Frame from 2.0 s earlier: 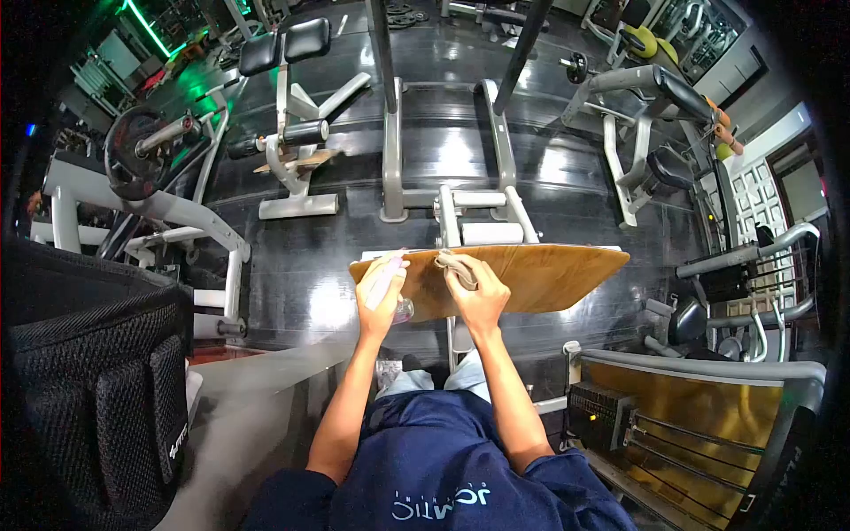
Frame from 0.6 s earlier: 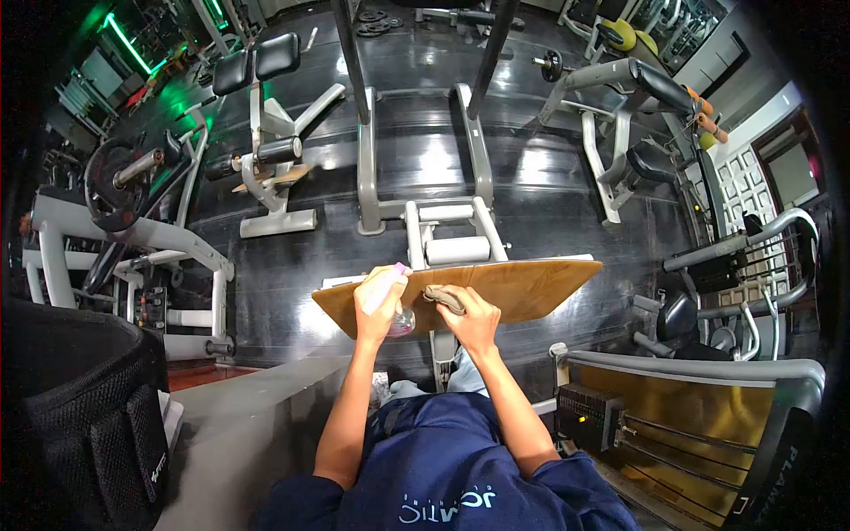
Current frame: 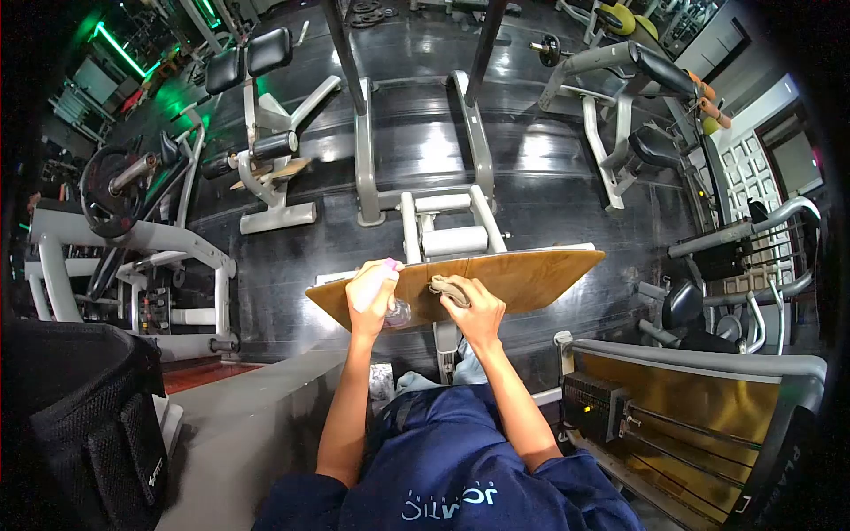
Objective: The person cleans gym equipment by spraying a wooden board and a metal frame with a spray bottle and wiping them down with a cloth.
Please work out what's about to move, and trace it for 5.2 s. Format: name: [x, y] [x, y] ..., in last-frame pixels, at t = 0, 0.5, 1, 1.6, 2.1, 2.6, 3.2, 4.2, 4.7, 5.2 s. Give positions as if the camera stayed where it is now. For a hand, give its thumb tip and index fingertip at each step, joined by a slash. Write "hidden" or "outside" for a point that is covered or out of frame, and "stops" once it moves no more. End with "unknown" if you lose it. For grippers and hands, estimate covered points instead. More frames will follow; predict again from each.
clear spray bottle with pink nozzle: [382, 295] [384, 295] [390, 295] [444, 283] [445, 284] [445, 287] [447, 287] [494, 282] [499, 282] [502, 283]
beige cloth: [449, 289] [465, 275] [482, 271] [499, 267] [510, 274] [507, 282] [519, 280] [537, 270] [558, 264] [568, 268]
left hand: [393, 275]/[398, 269] [393, 275]/[398, 268] [400, 269]/[402, 259] [461, 266]/[464, 259] [459, 271]/[463, 260] [459, 273]/[461, 262] [460, 273]/[465, 263] [521, 265]/[520, 254] stops
right hand: [448, 294]/[454, 278] [460, 279]/[471, 264] [476, 274]/[487, 259] [495, 272]/[503, 259] [505, 274]/[514, 263] [502, 284]/[511, 272] [515, 280]/[524, 270] [531, 272]/[542, 261] [551, 262]/[562, 256] [562, 267]/[569, 260]

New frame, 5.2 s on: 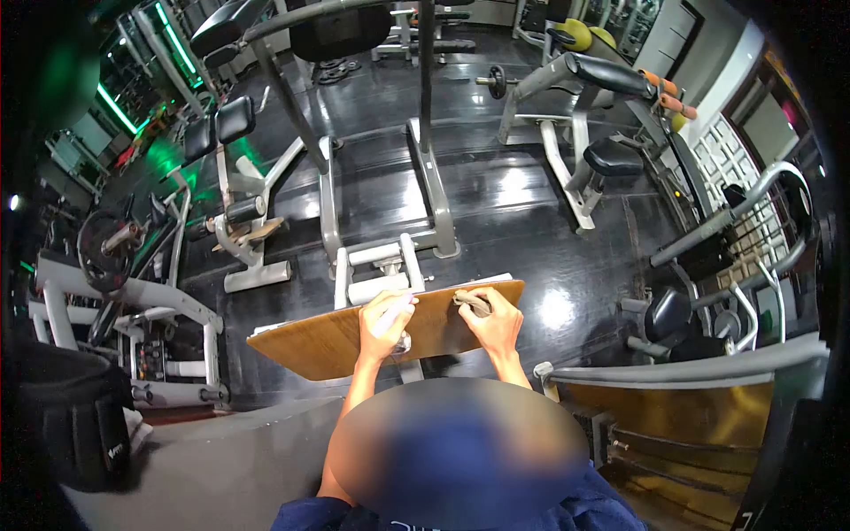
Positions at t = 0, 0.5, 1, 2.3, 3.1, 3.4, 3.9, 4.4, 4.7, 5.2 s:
clear spray bottle with pink nozzle: [394, 325] [411, 326] [439, 316] stops
beige cloth: [471, 303] [466, 312] [474, 312] [506, 301] [521, 294] [515, 307] [516, 315] [505, 319] [504, 310] [497, 311]
left hand: [410, 309]/[412, 300] [425, 306]/[426, 298] [456, 299]/[457, 292] stops
right hand: [464, 303]/[472, 295] [460, 315]/[468, 306] [471, 315]/[479, 308] [499, 302]/[508, 295] [516, 292]/[524, 288] [511, 306]/[519, 302] [515, 311]/[522, 307] [502, 317]/[510, 314] [502, 309]/[510, 305] [494, 311]/[505, 308]

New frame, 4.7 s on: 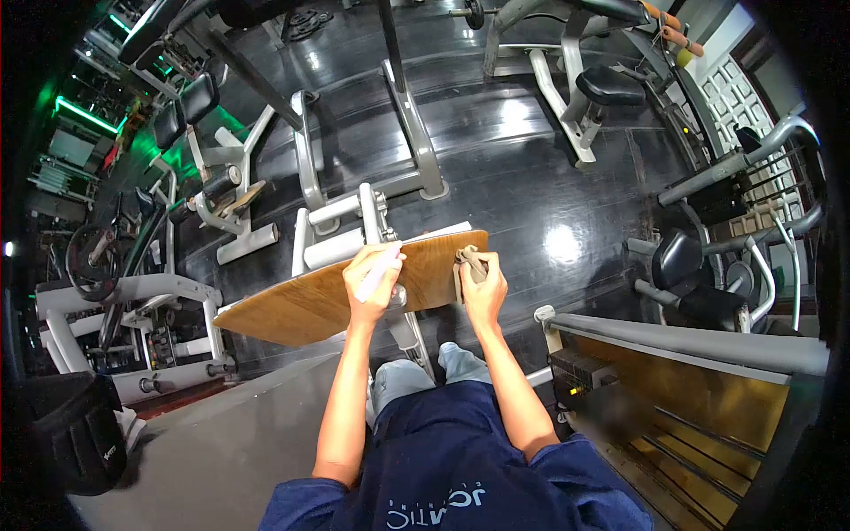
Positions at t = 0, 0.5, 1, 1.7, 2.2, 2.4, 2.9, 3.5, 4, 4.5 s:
clear spray bottle with pink nozzle: [381, 281] [381, 283] [369, 325] [357, 338] [344, 347] [336, 351] [310, 358] [305, 348] [292, 357] [275, 368]
beige cloth: [469, 264] [460, 265] [447, 269] [416, 277] [400, 282] [395, 297] [369, 303] [346, 312] [332, 316] [334, 323]
left hand: [395, 261]/[400, 251] [396, 265]/[399, 254] [384, 311]/[388, 303] [363, 324]/[369, 319] [343, 331]/[351, 325] [336, 335]/[343, 327] [308, 343]/[316, 336] [310, 334]/[314, 334] [297, 342]/[301, 341] [279, 354]/[284, 354]
right hand: [465, 263]/[476, 259] [457, 266]/[470, 261] [442, 268]/[454, 266] [411, 281]/[423, 274] [395, 283]/[408, 279] [390, 299]/[401, 293] [365, 306]/[377, 299] [341, 313]/[352, 308] [329, 318]/[338, 313] [332, 323]/[339, 313]

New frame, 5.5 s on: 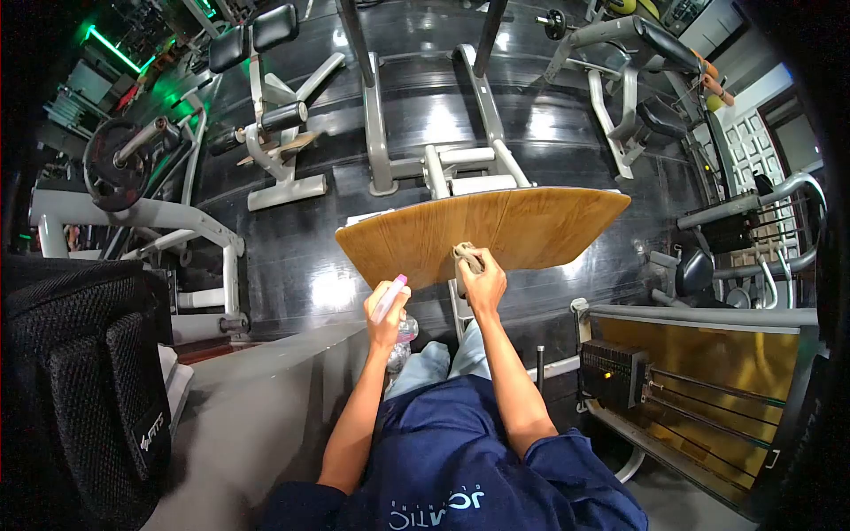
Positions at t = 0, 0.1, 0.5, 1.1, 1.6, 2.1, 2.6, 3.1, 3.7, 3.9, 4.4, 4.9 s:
clear spray bottle with pink nozzle: [396, 312] [393, 312] [383, 313] [380, 320] [373, 316] [367, 314] [357, 313] [351, 313] [352, 315] [353, 315] [364, 324] [358, 318]
beige cloth: [466, 258] [473, 254] [454, 257] [442, 260] [423, 265] [406, 267] [390, 268] [380, 274] [375, 277] [371, 270] [406, 289] [384, 288]
left hand: [406, 290]/[407, 294] [401, 289]/[403, 293] [390, 291]/[391, 295] [383, 296]/[384, 298] [377, 295]/[381, 297] [367, 292]/[372, 294] [352, 292]/[357, 291] [346, 291]/[351, 289] [344, 294]/[348, 291] [349, 296]/[354, 294] [365, 300]/[370, 304] [356, 296]/[361, 299]
right hand: [465, 259]/[471, 253] [470, 254]/[477, 248] [452, 259]/[459, 252] [437, 260]/[444, 254] [417, 268]/[427, 263] [401, 270]/[413, 265] [387, 271]/[397, 266] [376, 275]/[385, 271] [371, 281]/[379, 276] [365, 272]/[375, 267] [400, 292]/[410, 287] [381, 291]/[389, 284]

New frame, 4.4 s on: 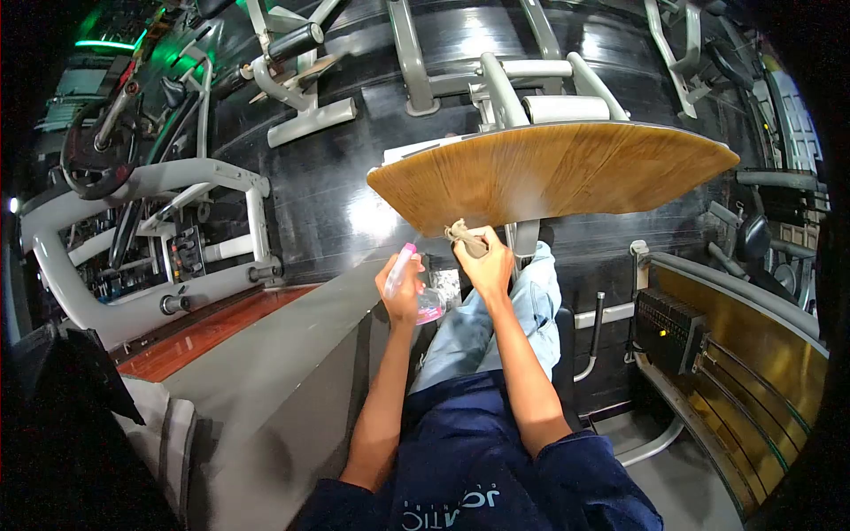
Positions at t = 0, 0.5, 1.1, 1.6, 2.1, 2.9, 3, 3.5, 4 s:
clear spray bottle with pink nozzle: [413, 288] [406, 281] [418, 280] [435, 277] [443, 273] [470, 272] [475, 271] [491, 269] [508, 264]
beige cloth: [466, 238] [437, 235] [456, 224] [492, 219] [502, 217] [516, 215] [532, 218] [538, 219] [565, 214]
left hand: [413, 257]/[420, 260] [401, 253]/[408, 255] [419, 254]/[424, 257] [444, 260]/[447, 262] [451, 259]/[454, 260] [481, 253]/[480, 255] [487, 253]/[487, 255] [504, 245]/[502, 251] [521, 241]/[518, 248]
right hand: [459, 243]/[471, 235] [432, 240]/[442, 230] [454, 230]/[463, 221] [485, 222]/[494, 215] [497, 222]/[505, 214] [513, 217]/[521, 208] [529, 219]/[536, 211] [532, 220]/[541, 213] [560, 216]/[569, 211]

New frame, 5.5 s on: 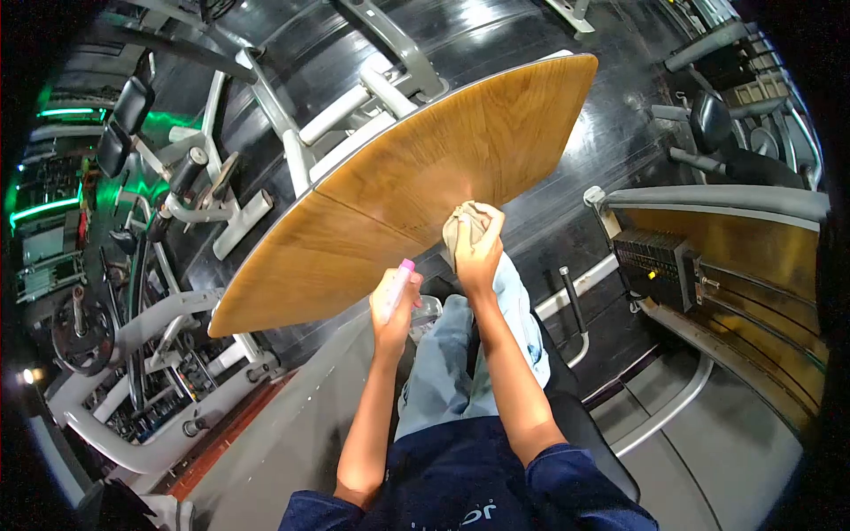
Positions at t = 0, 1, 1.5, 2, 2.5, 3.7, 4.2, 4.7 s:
clear spray bottle with pink nozzle: [409, 303] [449, 260] [467, 251] [486, 239] [491, 235] [476, 248] [451, 266] [420, 289]
beige cloth: [462, 228] [511, 199] [526, 195] [541, 183] [546, 186] [537, 194] [515, 199] [473, 227]
left hand: [414, 278]/[418, 280] [466, 246]/[464, 252] [483, 237]/[483, 243] [500, 228]/[501, 232] [506, 223]/[505, 227] [488, 230]/[487, 236] [461, 252]/[461, 253] [431, 277]/[433, 280]
right hand: [468, 215]/[475, 208] [517, 188]/[523, 186] [532, 184]/[537, 183] [551, 171]/[556, 170] [555, 173]/[558, 174] [550, 182]/[552, 184] [525, 187]/[529, 190] [486, 214]/[493, 214]

